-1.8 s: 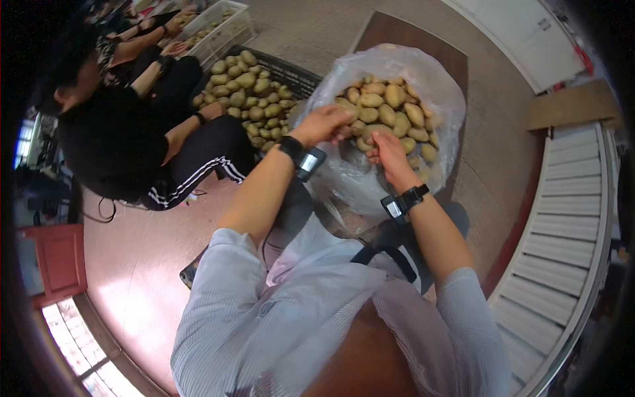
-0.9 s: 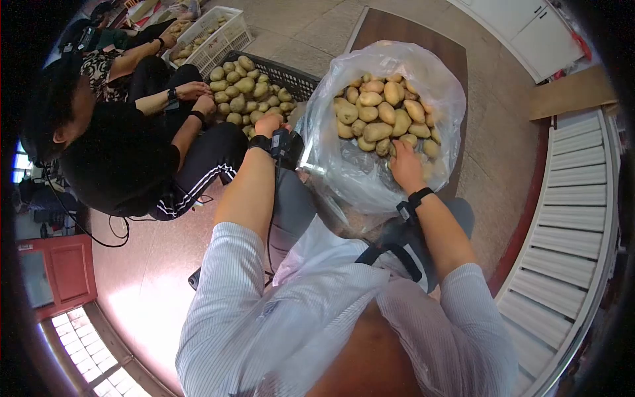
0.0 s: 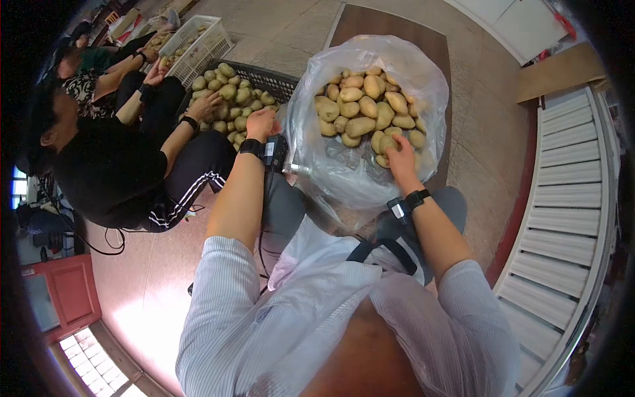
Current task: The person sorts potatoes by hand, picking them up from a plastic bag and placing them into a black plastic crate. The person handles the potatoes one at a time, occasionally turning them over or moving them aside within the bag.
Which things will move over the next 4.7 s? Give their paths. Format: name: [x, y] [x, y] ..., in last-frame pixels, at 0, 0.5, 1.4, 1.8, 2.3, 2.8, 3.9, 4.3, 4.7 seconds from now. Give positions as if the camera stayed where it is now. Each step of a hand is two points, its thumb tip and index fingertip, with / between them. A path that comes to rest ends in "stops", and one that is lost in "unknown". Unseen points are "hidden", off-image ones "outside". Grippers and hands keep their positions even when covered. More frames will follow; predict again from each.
oval yellow-green potato: [388, 145] [380, 143] [334, 132] [297, 113] hidden hidden hidden hidden hidden
oval yellow-green potato: [377, 141] [377, 141] [377, 141] [372, 137] [360, 142] [365, 149] [369, 149] [358, 150] [348, 133]
left hand: [277, 116]/[275, 114] [315, 113]/[314, 112] [341, 123]/[340, 125] [295, 102]/[297, 102] [260, 124]/[262, 117] [261, 131]/[256, 130] [327, 119]/[326, 116] [350, 147]/[349, 138] [348, 132]/[346, 132]
right hand: [389, 148]/[395, 136] [392, 138]/[382, 139] [350, 136]/[348, 140] [372, 150]/[381, 132] [371, 154]/[373, 136] [368, 157]/[373, 140] [367, 154]/[372, 146] [357, 138]/[350, 149] [356, 134]/[349, 148]

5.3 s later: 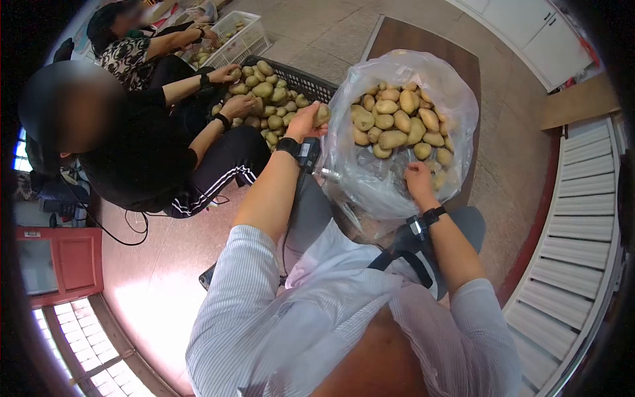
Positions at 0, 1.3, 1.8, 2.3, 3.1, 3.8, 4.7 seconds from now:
small yellow potato: hidden [413, 179] [416, 178] [401, 160] [376, 140] hidden hidden
left hand: [320, 102]/[325, 111] [295, 132]/[289, 132] [298, 124]/[296, 122] [345, 123]/[345, 120] [375, 143]/[379, 139] [336, 112]/[335, 108] [304, 130]/[299, 129]
right hand: [407, 170]/[410, 165] [409, 181]/[413, 172] [413, 180]/[417, 172] [401, 161]/[398, 158] [389, 145]/[383, 155] [445, 164]/[456, 163] [437, 168]/[455, 165]

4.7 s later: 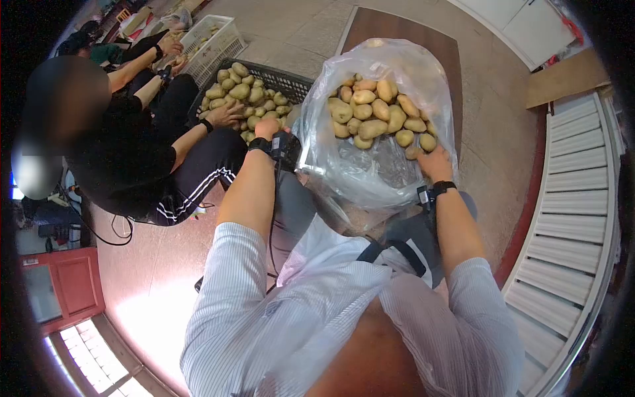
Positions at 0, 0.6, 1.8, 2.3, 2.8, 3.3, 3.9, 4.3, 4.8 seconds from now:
oval yellow potato: hidden hidden [408, 161] [389, 167] [382, 147] [360, 136] [346, 136] [306, 111] hidden
left hand: [283, 127]/[278, 127] [282, 133]/[271, 130] [285, 125]/[278, 123] [306, 110]/[306, 107] [318, 112]/[316, 111] [351, 119]/[350, 123] [347, 121]/[350, 124] [301, 103]/[305, 101] [277, 125]/[272, 125]
right hand: [420, 153]/[439, 148] [424, 159]/[441, 151] [411, 172]/[416, 161] [395, 178]/[397, 164] [386, 159]/[387, 140] [357, 142]/[362, 138] [358, 140]/[361, 152] [391, 157]/[395, 145] [393, 165]/[395, 149]

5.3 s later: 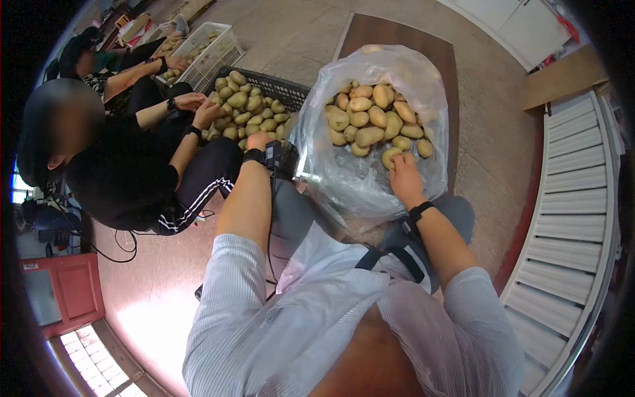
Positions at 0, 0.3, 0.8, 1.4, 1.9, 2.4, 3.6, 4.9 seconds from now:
curved yellow potato: [391, 157] [389, 159] [380, 172] [389, 159] [362, 151] [352, 143] hidden hidden
round yellow-green potato: [402, 143] [402, 143] [402, 143] [402, 143] [402, 143] [402, 143] [391, 162] [389, 168]
left hand: [270, 141]/[265, 142] [276, 134]/[269, 135] [293, 117]/[294, 116] [332, 126]/[331, 126] [358, 143]/[357, 146] [354, 138]/[352, 136] [279, 134]/[272, 136] [300, 116]/[299, 114]
right hand: [395, 172]/[394, 158] [396, 173]/[395, 152] [385, 181]/[383, 162] [392, 160]/[393, 163] [371, 145]/[365, 160] [380, 149]/[384, 146] [394, 170]/[393, 155] [402, 160]/[405, 149]

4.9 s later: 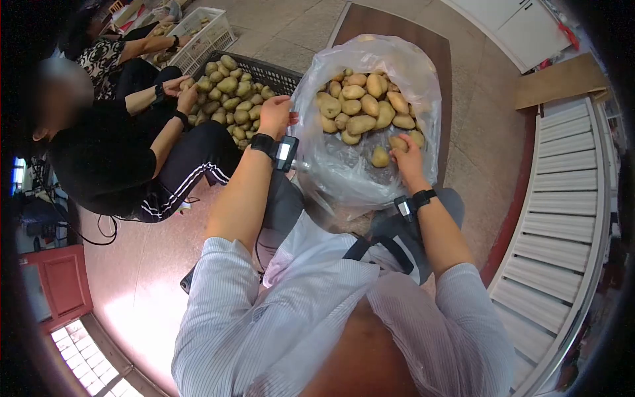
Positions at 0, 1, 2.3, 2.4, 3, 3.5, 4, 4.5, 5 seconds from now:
small brown potato: [399, 144] [347, 135] [282, 108] hidden hidden hidden hidden hidden hidden
round yellow-green potato: [380, 157] hidden [374, 159] [374, 158] [378, 161] [373, 154] [351, 132] [329, 116] [288, 104]
left hand: [292, 101]/[290, 99] [355, 147]/[357, 133] [284, 104]/[284, 101] [276, 113]/[274, 112] [261, 121]/[256, 124] [293, 103]/[293, 103] [347, 125]/[344, 117] [340, 120]/[337, 110] [292, 97]/[292, 94]
right hand: [393, 150]/[397, 139] [361, 130]/[357, 147] [377, 166]/[376, 150] [377, 167]/[375, 151] [377, 169]/[377, 154] [377, 148]/[372, 145] [360, 118]/[348, 135] [346, 127]/[352, 128] [354, 142]/[358, 120]

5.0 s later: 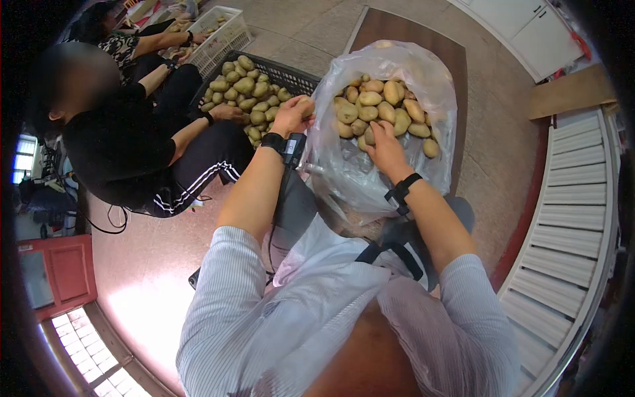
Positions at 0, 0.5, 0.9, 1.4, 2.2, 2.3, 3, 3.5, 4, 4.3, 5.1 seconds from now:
large oblong potato: [374, 134] [377, 140] [384, 159] [386, 168] [395, 166] [394, 163] [369, 146] [359, 133] [295, 105] [281, 116] hidden
small oval yellow potato: [364, 144] [364, 144] [364, 144] [364, 144] [364, 144] [364, 144] [364, 144] [364, 144] [364, 144] [369, 145] [371, 163]
left hand: [310, 100]/[310, 97] [281, 119]/[276, 117] [269, 118]/[269, 124] [270, 128]/[264, 132] [309, 105]/[309, 104] [320, 107]/[319, 105] [369, 145]/[366, 131] [364, 140]/[358, 127] [297, 102]/[300, 108] [283, 118]/[284, 118] [290, 112]/[289, 113]
right hand: [370, 147]/[374, 126] [375, 151]/[376, 134] [383, 167]/[384, 154] [386, 175]/[385, 164] [393, 169]/[393, 160] [398, 163]/[397, 156] [384, 134]/[368, 143] [378, 127]/[365, 143] [375, 137]/[378, 132] [370, 153]/[369, 138] [375, 170]/[369, 157]

